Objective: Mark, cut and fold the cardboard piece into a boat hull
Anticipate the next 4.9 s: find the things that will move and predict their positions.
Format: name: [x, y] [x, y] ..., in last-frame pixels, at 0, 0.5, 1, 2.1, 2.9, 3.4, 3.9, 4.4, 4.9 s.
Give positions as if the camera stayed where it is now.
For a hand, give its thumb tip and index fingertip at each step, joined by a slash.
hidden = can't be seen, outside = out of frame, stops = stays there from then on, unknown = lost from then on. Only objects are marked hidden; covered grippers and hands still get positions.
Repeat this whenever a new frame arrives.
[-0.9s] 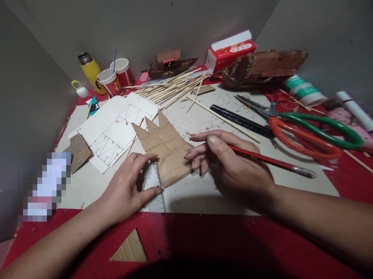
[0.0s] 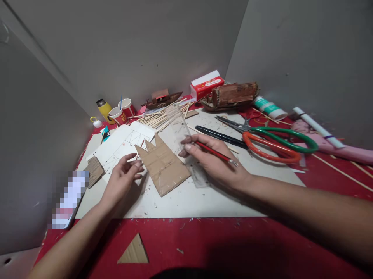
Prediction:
cardboard piece with three pointed prongs: [163, 165] [164, 168] [159, 170] [166, 195] [167, 206] stops
clear plastic ruler: [186, 143] [184, 153] [196, 135] [185, 149] [173, 172] [163, 191] [146, 183] [143, 178] [152, 180]
red and black pencil: [213, 152] [210, 153] [220, 145] [219, 154] [210, 173] [202, 190] [201, 158] [198, 161] [197, 165]
left hand: [142, 161]/[138, 155] [153, 164]/[145, 151] [148, 159]/[146, 154] [161, 160]/[166, 151] [134, 181]/[133, 160] [158, 214]/[162, 224] [145, 191]/[140, 184] [149, 184]/[137, 169] [153, 199]/[155, 187]
right hand: [183, 147]/[181, 147] [181, 150]/[180, 153] [193, 134]/[192, 132] [190, 167]/[187, 162] unknown

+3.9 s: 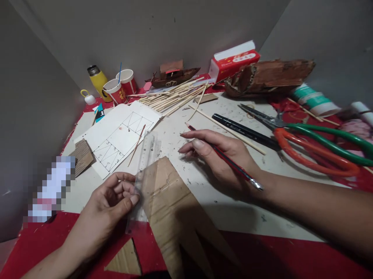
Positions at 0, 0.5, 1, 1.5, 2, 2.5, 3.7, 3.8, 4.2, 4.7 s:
clear plastic ruler: [144, 182] [140, 174] [152, 177] [152, 180] [149, 185] [145, 185] [146, 184] stops
red and black pencil: [224, 158] [218, 161] [213, 166] [198, 183] [192, 185] [193, 191] stops
left hand: [141, 193]/[136, 182] [148, 185]/[133, 161] [151, 202]/[155, 188] [150, 206]/[155, 181] [150, 210]/[151, 191] [150, 212]/[148, 193] [150, 216]/[153, 186] [149, 217]/[152, 186] [149, 219]/[151, 183] [149, 219]/[150, 184]
right hand: [190, 142]/[180, 139] [185, 151]/[176, 145] [183, 156]/[173, 150] [174, 194]/[164, 165] [181, 204]/[163, 164] [182, 212]/[160, 170] [184, 211]/[157, 176] [185, 211]/[156, 175] [186, 211]/[158, 173] [184, 209]/[159, 172]

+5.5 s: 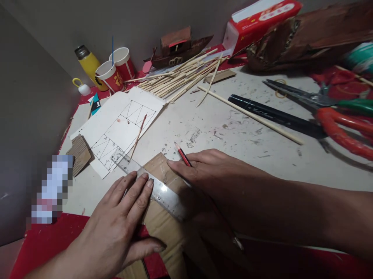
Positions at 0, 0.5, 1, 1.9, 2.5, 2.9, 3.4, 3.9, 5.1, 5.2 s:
clear plastic ruler: [149, 182] [147, 180] [145, 176] stops
red and black pencil: [207, 194] [198, 173] [190, 153] [186, 158] [191, 154] [201, 154] [216, 135] [189, 156] [211, 159] [218, 147]

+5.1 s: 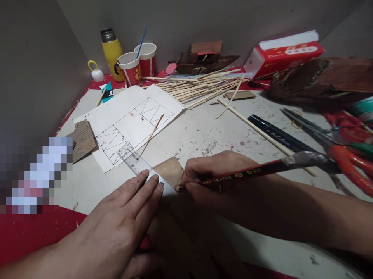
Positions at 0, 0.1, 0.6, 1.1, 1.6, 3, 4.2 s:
clear plastic ruler: [151, 174] [151, 174] [150, 198] [156, 201] [152, 194] [217, 196] [178, 221]
red and black pencil: [248, 172] [268, 161] [212, 173] [202, 181] [269, 201] outside [254, 153]
left hand: [159, 253]/[162, 189] [159, 253]/[162, 189] [158, 249]/[156, 203] [128, 210]/[142, 181] [125, 219]/[129, 211] [242, 207]/[208, 218] [185, 205]/[166, 201]
right hand: [192, 182]/[203, 198] [193, 175]/[204, 192] [180, 161]/[167, 155] [182, 189]/[168, 164] [228, 183]/[215, 167] [272, 113]/[265, 126] [234, 141]/[221, 135]

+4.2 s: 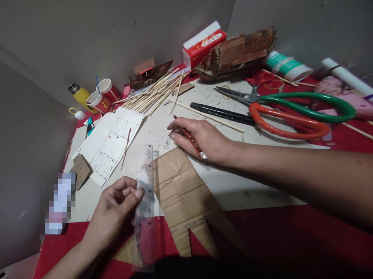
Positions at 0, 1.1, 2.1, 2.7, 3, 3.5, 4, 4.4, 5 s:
clear plastic ruler: [146, 201] [162, 203] [159, 190] [156, 189] [150, 187] [144, 187] [154, 187] [156, 189] [160, 193]
red and black pencil: [190, 138] [186, 147] [183, 140] [189, 140] [190, 139] [191, 139] [189, 141] [187, 143] [192, 144]
left hand: [145, 190]/[139, 192] [160, 197]/[163, 167] [156, 185]/[162, 158] [157, 190]/[154, 158] [152, 183]/[148, 157] [146, 175]/[145, 162] [153, 172]/[151, 166] [154, 169]/[150, 157] [156, 174]/[154, 157]
right hand: [173, 136]/[168, 133] [172, 145]/[166, 142] [172, 137]/[166, 134] [173, 137]/[168, 132] [174, 138]/[168, 133] [173, 138]/[168, 134] [174, 138]/[167, 136] [174, 138]/[167, 136] [171, 143]/[169, 140]

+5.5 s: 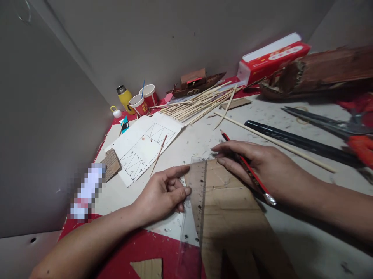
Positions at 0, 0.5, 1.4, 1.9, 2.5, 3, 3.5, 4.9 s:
clear plastic ruler: [194, 215] [193, 213] [197, 210] [196, 207] [192, 203] [193, 205] [191, 206] [198, 211]
red and black pencil: [248, 167] [246, 166] [238, 165] [238, 166] [234, 164] [236, 164] [240, 166] [241, 166]
left hand: [196, 190]/[192, 169] [195, 189]/[192, 170] [201, 194]/[213, 169] [198, 194]/[210, 167] [188, 189]/[205, 165] [189, 188]/[211, 168] [190, 188]/[210, 166] [193, 190]/[211, 170]

